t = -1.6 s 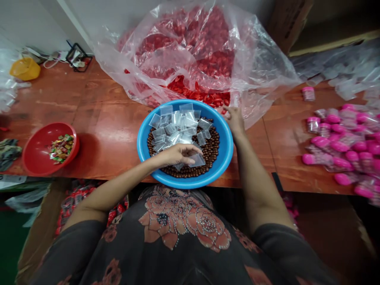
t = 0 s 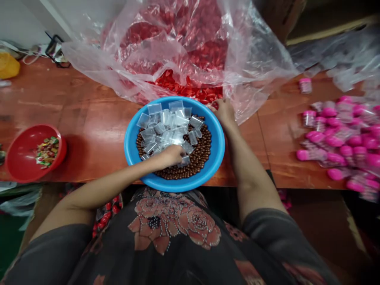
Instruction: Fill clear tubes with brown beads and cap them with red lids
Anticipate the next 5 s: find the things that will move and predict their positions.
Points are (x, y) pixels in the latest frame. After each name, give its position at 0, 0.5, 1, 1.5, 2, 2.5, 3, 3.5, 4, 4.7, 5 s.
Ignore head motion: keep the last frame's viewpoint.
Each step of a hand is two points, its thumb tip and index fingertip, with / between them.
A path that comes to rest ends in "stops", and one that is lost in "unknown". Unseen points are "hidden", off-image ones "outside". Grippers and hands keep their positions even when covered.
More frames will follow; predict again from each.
clear plastic tube: (185, 161) (198, 156) (201, 154) (182, 147) (170, 155) (168, 154) (163, 155) (167, 147) (166, 150) stops
red flip lid: hidden hidden (249, 122) (226, 132) (172, 141) (177, 144) (189, 134) (186, 131) (169, 138) (166, 140) (165, 140)
left hand: (183, 162)/(186, 160) (197, 160)/(199, 156) (198, 158)/(199, 150) (180, 159)/(185, 145) (169, 161)/(177, 150) (164, 161)/(171, 148) (160, 160)/(165, 146) (165, 156)/(170, 139) (165, 152)/(171, 142) stops
right hand: (209, 106)/(213, 103) (218, 107)/(222, 100) (252, 128)/(258, 123) (228, 139)/(228, 132) (178, 144)/(173, 134) (184, 146)/(179, 138) (195, 137)/(189, 129) (188, 138)/(188, 127) (176, 144)/(174, 135) (175, 147)/(170, 139) (174, 148)/(169, 140)

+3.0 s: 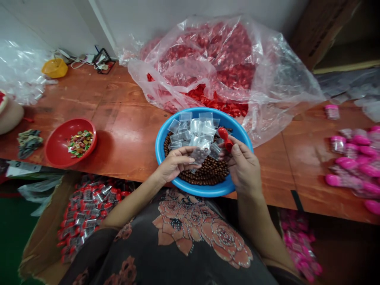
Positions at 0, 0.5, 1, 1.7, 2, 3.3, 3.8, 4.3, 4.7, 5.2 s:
clear plastic tube: (199, 157) (205, 149) (203, 152) (202, 154) (201, 155) (202, 159) (187, 149) (196, 158) (199, 162) (193, 157)
red flip lid: (226, 141) (225, 137) (207, 142) (203, 143) (203, 143) (202, 146) (186, 138) (198, 146) (201, 153) (195, 145)
left hand: (196, 161)/(199, 149) (203, 157)/(207, 143) (203, 154)/(207, 146) (202, 156)/(205, 147) (200, 155)/(203, 147) (200, 146)/(208, 141) (184, 136)/(193, 130) (197, 147)/(206, 145) (201, 153)/(207, 154) (189, 143)/(204, 143)
right hand: (233, 144)/(227, 136) (227, 143)/(228, 134) (213, 148)/(212, 139) (211, 151)/(209, 143) (211, 151)/(208, 144) (196, 163)/(201, 144) (212, 172)/(209, 175) (217, 144)/(215, 140) (211, 155)/(204, 148) (212, 156)/(206, 141)

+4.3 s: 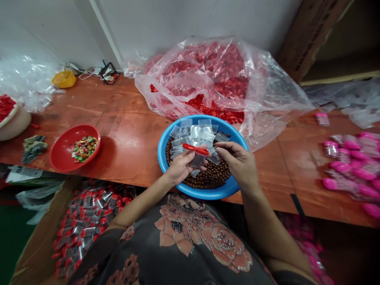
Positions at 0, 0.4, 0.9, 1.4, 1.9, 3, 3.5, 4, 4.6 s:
clear plastic tube: (198, 160) (200, 164) (195, 159) (191, 165) (189, 167) (136, 144) stops
red flip lid: (199, 150) (202, 156) (196, 149) (190, 153) (189, 158) (139, 141) stops
red flip lid: hidden hidden hidden hidden hidden hidden hidden (231, 123) (268, 156)
left hand: (198, 150)/(206, 149) (202, 156)/(208, 157) (190, 147)/(204, 147) (177, 139)/(204, 147) (190, 151)/(204, 145) (143, 138)/(142, 138) (197, 176)/(198, 179) (191, 171)/(203, 175) (198, 179)/(200, 171)
right hand: (217, 148)/(214, 145) (211, 158)/(205, 152) (212, 159)/(206, 145) (190, 172)/(190, 148) (188, 175)/(192, 148) (257, 136)/(256, 132) (236, 123)/(231, 121) (230, 125)/(233, 124) (262, 156)/(275, 150)

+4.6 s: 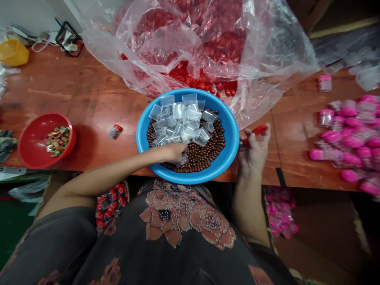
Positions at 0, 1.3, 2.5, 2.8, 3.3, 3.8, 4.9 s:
clear plastic tube: (182, 159) (213, 144) (181, 150) (176, 146) (167, 140) (180, 147) (112, 133)
red flip lid: (256, 132) (245, 147) (183, 139) (179, 134) (171, 126) (180, 136) (116, 129)
left hand: (183, 163)/(186, 154) (209, 151)/(213, 140) (178, 124)/(194, 130) (170, 124)/(185, 122) (162, 117)/(181, 112) (176, 120)/(190, 141) (115, 121)/(115, 121)
right hand: (250, 133)/(264, 125) (244, 150)/(252, 138) (178, 156)/(179, 134) (181, 154)/(186, 128) (194, 139)/(190, 128) (172, 159)/(178, 128) (234, 105)/(238, 93)

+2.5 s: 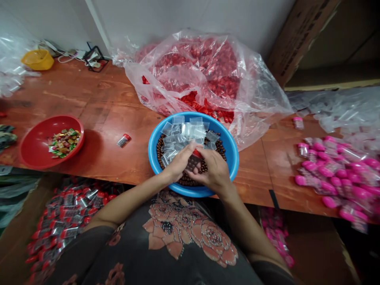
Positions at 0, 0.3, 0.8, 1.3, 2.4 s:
clear plastic tube: (193, 162) (188, 159) (182, 152) (195, 160) (126, 141)
red flip lid: (197, 153) (192, 148) (188, 141) (197, 150) (130, 137)
left hand: (193, 140)/(204, 147) (185, 139)/(196, 139) (182, 132)/(195, 130) (194, 136)/(202, 155) (132, 130)/(131, 130)
right hand: (189, 168)/(194, 148) (192, 167)/(199, 144) (205, 154)/(201, 144) (185, 170)/(194, 142) (236, 130)/(239, 121)

